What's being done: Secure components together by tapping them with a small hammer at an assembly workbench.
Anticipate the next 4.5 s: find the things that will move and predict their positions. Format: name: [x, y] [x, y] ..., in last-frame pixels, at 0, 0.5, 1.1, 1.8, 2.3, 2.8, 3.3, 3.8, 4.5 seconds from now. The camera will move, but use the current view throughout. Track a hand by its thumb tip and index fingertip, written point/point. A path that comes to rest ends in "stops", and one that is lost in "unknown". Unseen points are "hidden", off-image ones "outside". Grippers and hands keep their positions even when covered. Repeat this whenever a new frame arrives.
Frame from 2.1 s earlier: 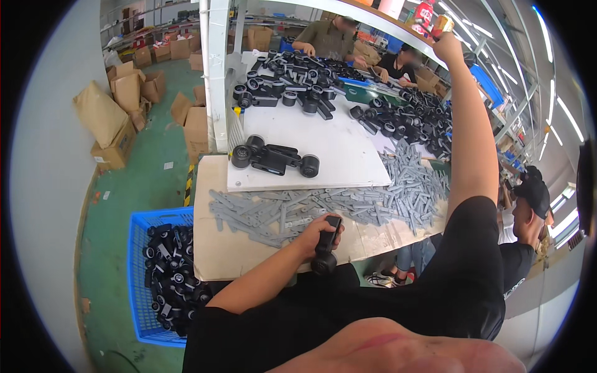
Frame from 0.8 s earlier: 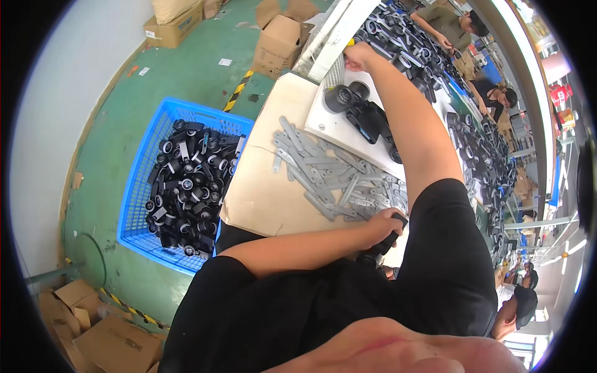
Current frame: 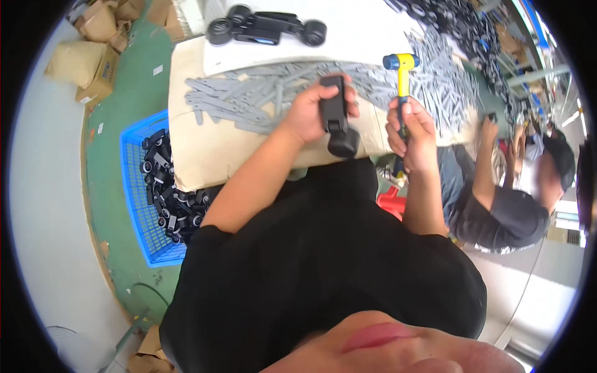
yellow and blue mallet: [403, 98] [365, 141] [352, 148] [391, 125] [346, 78] [351, 77] [388, 118] [364, 127] [367, 130]
black handheld fan body: [337, 116] [324, 133] [318, 176] [327, 144] [330, 140] [332, 140] [323, 142] [325, 147] [332, 144]
gray plastic cover strip: hidden hidden hidden hidden hidden hidden [353, 118] [337, 137] [339, 136]
left hand: [331, 88]/[348, 81] [299, 118]/[312, 87] [332, 177]/[343, 156] [327, 152]/[325, 135] [331, 148]/[323, 138] [333, 148]/[327, 136] [326, 148]/[321, 126] [329, 150]/[324, 136] [329, 145]/[325, 140]
right hand: [407, 104]/[391, 105] [339, 159]/[344, 138] [343, 170]/[338, 142] [379, 124]/[374, 122] [338, 87]/[345, 79] [347, 74]/[350, 67] [370, 114]/[365, 114] [350, 129]/[350, 129] [349, 130]/[352, 120]

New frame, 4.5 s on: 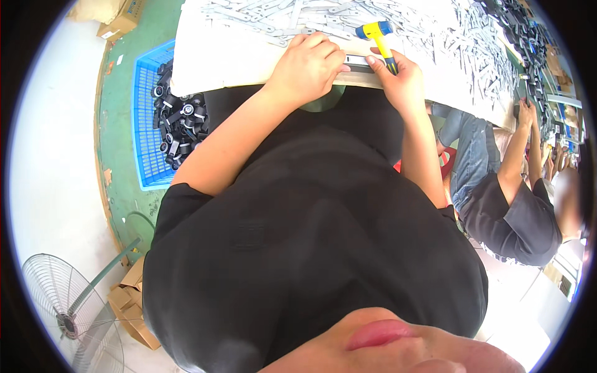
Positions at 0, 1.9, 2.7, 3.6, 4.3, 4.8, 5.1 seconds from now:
yellow and blue mallet: [389, 60] [398, 80] [403, 85] [423, 91] [358, 80] [434, 75] [370, 28]
black handheld fan body: [347, 66] [340, 60] [363, 66] [366, 66] [370, 67] [340, 59] [306, 59]
gray plastic cover strip: [356, 61] [370, 60] [361, 60] [355, 62] [362, 60] [334, 52] hidden
left hand: [343, 67]/[339, 60] [357, 70]/[356, 62] [353, 71]/[354, 59] [357, 71]/[354, 46] [353, 75]/[334, 33] [333, 64]/[327, 45] [328, 64]/[334, 49]
right hand: [369, 57]/[375, 51] [403, 97]/[399, 83] [407, 94]/[407, 64] [415, 96]/[425, 68] [369, 102]/[355, 68] [413, 70]/[411, 72] [362, 36]/[367, 31]

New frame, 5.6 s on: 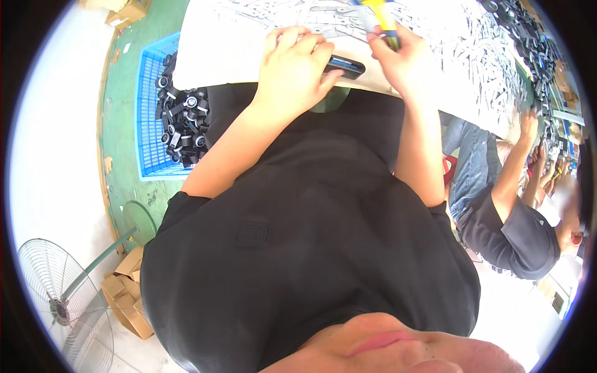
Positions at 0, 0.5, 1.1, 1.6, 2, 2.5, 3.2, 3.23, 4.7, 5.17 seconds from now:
yellow and blue mallet: [389, 32] [411, 64] [385, 56] [389, 62] [380, 61] [422, 85] [389, 91] [390, 91] [393, 76] [392, 81]
black handheld fan body: [328, 63] [331, 68] [319, 66] [338, 70] [326, 67] [331, 65] [331, 65] [330, 65] [358, 61] [356, 62]
gray plastic cover strip: [354, 35] [353, 55] [337, 59] [350, 64] [361, 70] [368, 63] [363, 64] [362, 64] [347, 57] [350, 57]
left hand: [336, 69]/[334, 46] [331, 65]/[341, 45] [326, 68]/[319, 50] [337, 68]/[326, 64] [346, 73]/[347, 68] [347, 68]/[347, 63] [351, 70]/[348, 66] [351, 70]/[348, 66] [333, 71]/[329, 33] [342, 71]/[341, 44]
right hand: [371, 36]/[375, 36] [381, 54]/[377, 52] [360, 59]/[362, 61] [366, 60]/[370, 62] [363, 61]/[366, 60] [415, 86]/[415, 70] [395, 101]/[392, 75] [397, 101]/[397, 74] [393, 86]/[391, 57] [392, 90]/[396, 59]

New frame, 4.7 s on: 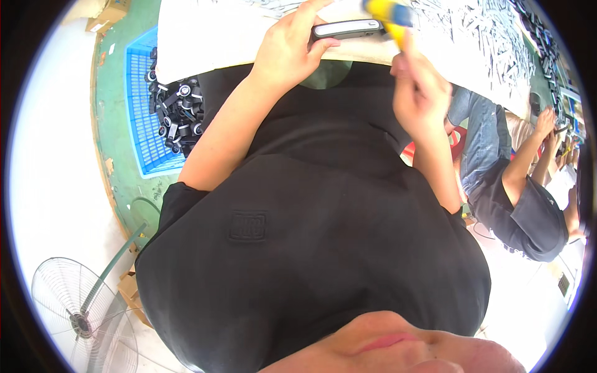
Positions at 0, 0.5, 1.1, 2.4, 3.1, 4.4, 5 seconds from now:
yellow and blue mallet: [403, 47] [401, 52] [404, 53] [428, 78] [384, 50] [458, 70] [449, 60]
gray plastic cover strip: [347, 27] [350, 28] [357, 28] [352, 31] [341, 28] [363, 29] [364, 28]
left hand: [333, 44]/[324, 3] [343, 43]/[339, 14] [347, 40]/[348, 29] [357, 42]/[348, 11] [354, 43]/outside [350, 40]/[355, 32] [350, 40]/[354, 30]
right hand: [403, 57]/[400, 25] [401, 62]/[404, 28] [406, 63]/[408, 35] [414, 80]/[425, 52] [393, 66]/[380, 27] [447, 78]/[466, 53] [438, 64]/[450, 40]

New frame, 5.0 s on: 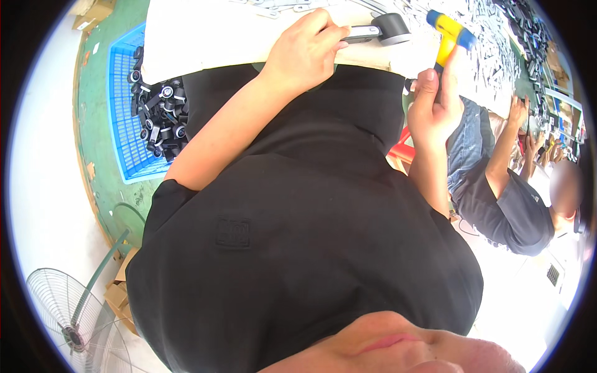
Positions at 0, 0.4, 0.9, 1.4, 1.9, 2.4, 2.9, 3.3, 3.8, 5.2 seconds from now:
yellow and blue mallet: [439, 65] [413, 63] [452, 87] [381, 59] [434, 46] [443, 55] [444, 53] [439, 48] [410, 34] [404, 34]
black handheld fan body: [362, 35] [358, 32] [369, 45] [358, 35] [388, 8] hidden hidden hidden hidden hidden
black handheld fan body: hidden hidden hidden hidden hidden hidden hidden [369, 12] [347, 38] [344, 34]
gray plastic cover strip: [356, 32] [353, 28] [362, 40] [338, 37] outside hidden hidden hidden hidden hidden
left hand: [341, 43]/[346, 34] [341, 40]/[345, 31] [346, 52]/[351, 43] [342, 47]/[335, 9] outside unknown
right hand: [428, 69]/[441, 46] [408, 72]/[412, 46] [437, 92]/[451, 70] [397, 69]/[387, 46] [439, 51]/[434, 28] [448, 60]/[440, 35] [449, 58]/[442, 33] [445, 54]/[437, 29] [390, 34]/[390, 37] [382, 41]/[386, 43]

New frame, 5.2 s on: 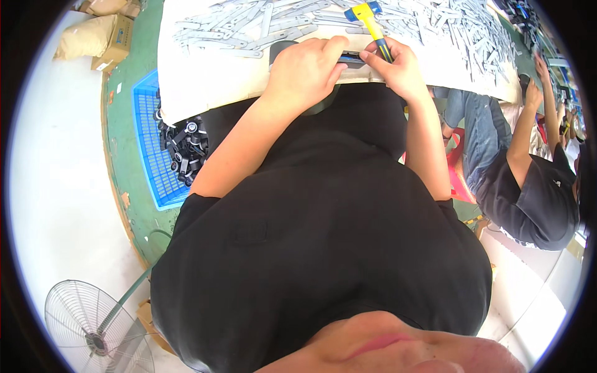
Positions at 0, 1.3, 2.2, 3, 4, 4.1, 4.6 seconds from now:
yellow and blue mallet: [381, 42] [408, 40] [393, 48] [375, 51] [415, 80] [411, 85] [404, 81]
black handheld fan body: [326, 57] [314, 61] [326, 60] stops
gray plastic cover strip: hidden hidden [340, 50] [337, 55] [355, 58] stops
left hand: [341, 67]/[340, 52] [350, 10]/[349, 7] [340, 63]/[331, 39] [325, 61]/[319, 55] [339, 64]/[337, 63] stops
right hand: [361, 54]/[368, 56] [405, 35]/[392, 37] [369, 47]/[365, 51] [358, 50]/[364, 55] [414, 86]/[418, 54] [408, 91]/[414, 64] [401, 94]/[402, 62]

